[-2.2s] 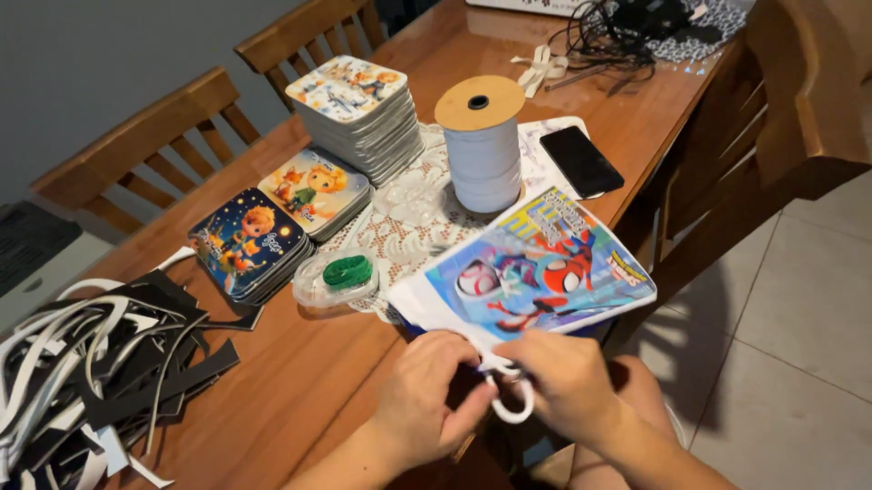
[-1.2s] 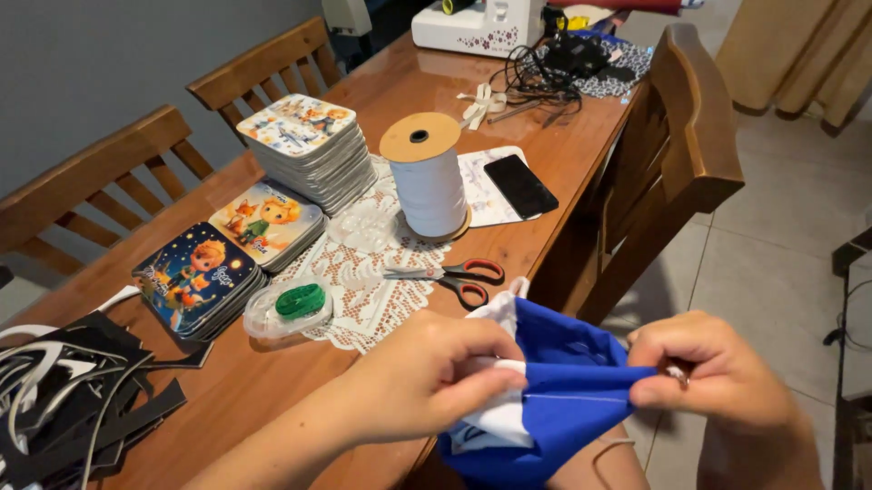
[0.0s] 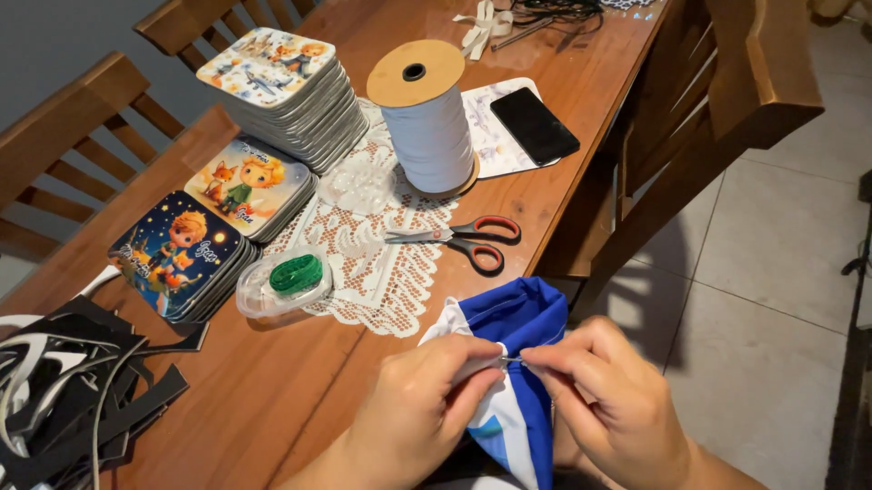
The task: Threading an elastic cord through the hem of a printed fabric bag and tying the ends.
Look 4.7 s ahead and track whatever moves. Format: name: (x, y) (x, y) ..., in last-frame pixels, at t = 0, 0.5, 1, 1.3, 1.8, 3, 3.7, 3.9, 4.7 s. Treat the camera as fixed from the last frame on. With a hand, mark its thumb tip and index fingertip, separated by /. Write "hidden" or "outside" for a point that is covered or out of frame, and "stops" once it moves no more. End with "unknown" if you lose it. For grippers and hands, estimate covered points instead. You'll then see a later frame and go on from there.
blue and white printed fabric bag: (511, 367) (508, 367) (505, 377) (502, 373) (498, 372) (499, 393) (504, 407) stops
white elastic cord: (525, 361) (522, 370) (516, 384) (517, 383) (521, 391) hidden hidden hidden (534, 396)
left hand: (498, 374)/(498, 351) (499, 378)/(496, 355) (502, 388)/(497, 398) (502, 388)/(491, 399) (506, 397)/(498, 393) (505, 468)/(495, 443) (505, 474)/(505, 445) (510, 476)/(498, 463) (487, 369)/(466, 379)
right hand: (544, 367)/(528, 351) (535, 368)/(520, 366) (522, 383)/(523, 379) (518, 385)/(520, 372) (522, 401)/(537, 396) outside/(536, 459) (559, 482)/(544, 476) (540, 485)/(525, 471) (558, 372)/(577, 337)

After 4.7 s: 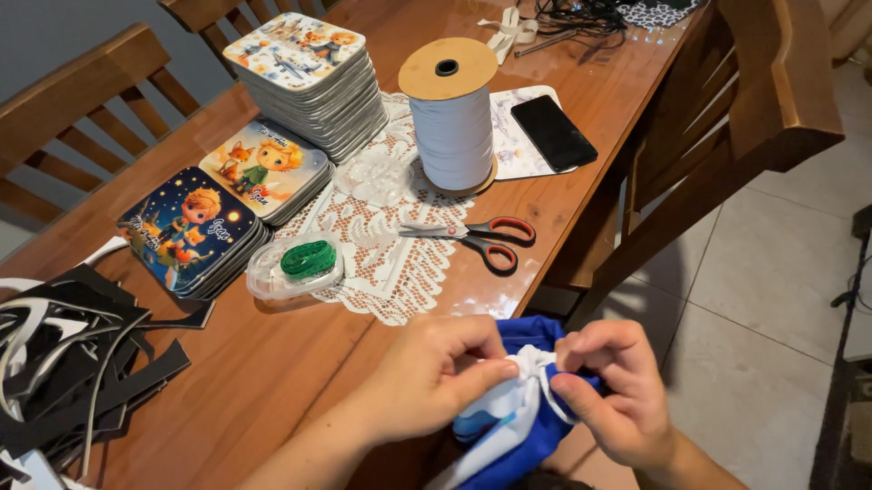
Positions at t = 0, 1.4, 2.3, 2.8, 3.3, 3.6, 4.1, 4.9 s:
blue and white printed fabric bag: (518, 402) (512, 397) (508, 408) (518, 407) (585, 398) (545, 387) (547, 394) (535, 412)
left hand: (508, 364)/(486, 373) (513, 425)/(509, 398) (509, 437)/(499, 427) (516, 432)/(497, 428) (488, 430)/(472, 425) (529, 455)/(519, 438) (531, 458)/(550, 400) (520, 433)/(524, 408)
right hand: (574, 374)/(595, 340) (547, 418)/(524, 402) (541, 441)/(516, 422) (548, 440)/(515, 402) (686, 359)/(678, 335) (564, 468)/(534, 446) (546, 454)/(531, 442) (559, 451)/(545, 445)

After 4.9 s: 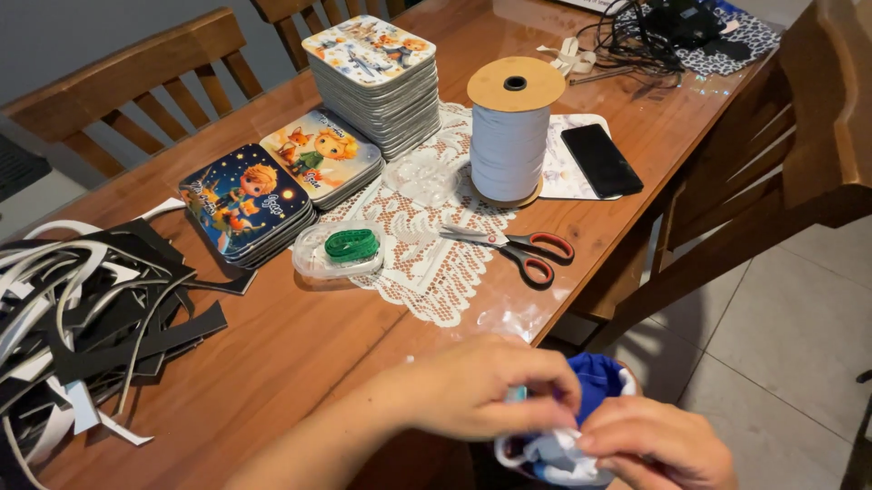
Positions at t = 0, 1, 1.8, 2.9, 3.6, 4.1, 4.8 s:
blue and white printed fabric bag: (575, 419) (571, 424) (583, 425) (560, 434) (560, 448) (594, 411) (567, 426)
left hand: (561, 435)/(563, 414) (572, 441)/(565, 433) (588, 458)/(581, 443) (550, 477)/(573, 434) (574, 440)/(563, 427) (574, 427)/(560, 418) (558, 425)/(556, 410)
right hand: (597, 460)/(581, 453) (608, 450)/(588, 434) (626, 472)/(605, 451) (577, 474)/(572, 481) (608, 468)/(603, 413) (635, 442)/(615, 392) (604, 434)/(601, 430)

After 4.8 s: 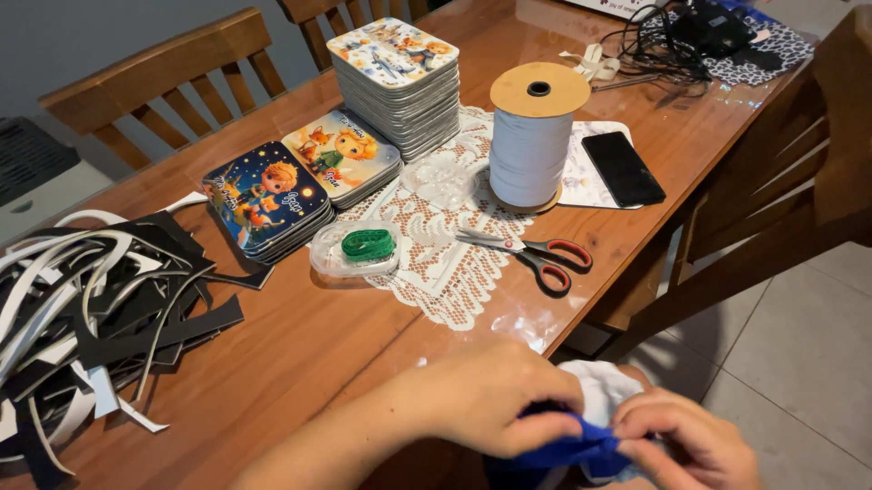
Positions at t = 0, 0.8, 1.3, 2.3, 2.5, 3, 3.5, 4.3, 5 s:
blue and white printed fabric bag: (583, 436) (571, 445) (642, 427) (571, 417) (570, 425) (546, 444) (550, 439) (560, 442) (592, 438)
left hand: (574, 434)/(572, 419) (576, 431)/(569, 423) (547, 380)/(547, 383) (566, 417)/(561, 417) (578, 427)/(575, 425) (586, 436)/(578, 389) (572, 412)/(563, 415) (585, 383)/(582, 396) (613, 397)/(613, 386)
right hand: (621, 446)/(617, 442) (618, 453)/(604, 444) outside/(835, 378) (638, 440)/(618, 431) (624, 441)/(607, 429) (602, 437)/(576, 411) (610, 432)/(592, 424) (632, 423)/(615, 408) (647, 418)/(633, 396)

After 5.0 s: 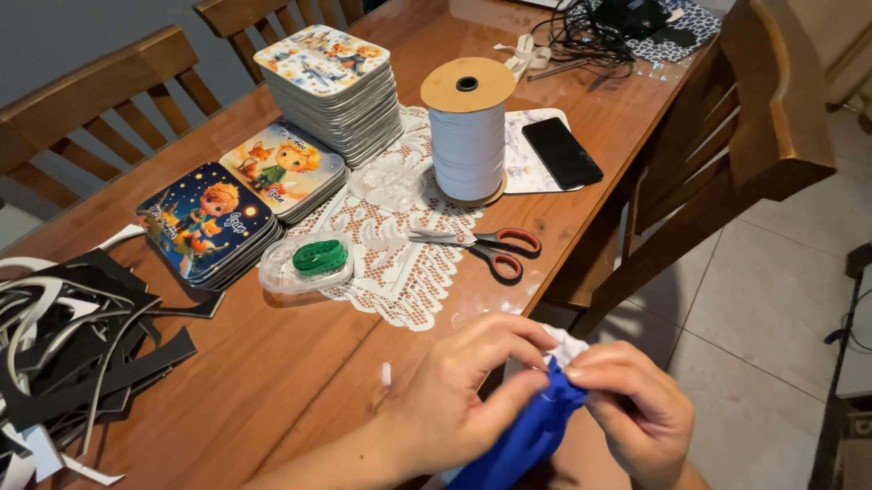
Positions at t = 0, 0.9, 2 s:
blue and white printed fabric bag: (534, 419) (518, 379) hidden
left hand: (541, 378)/(542, 367) (227, 276)/(236, 287) unknown
right hand: (588, 392)/(574, 373) (681, 348)/(683, 334) outside/(378, 484)

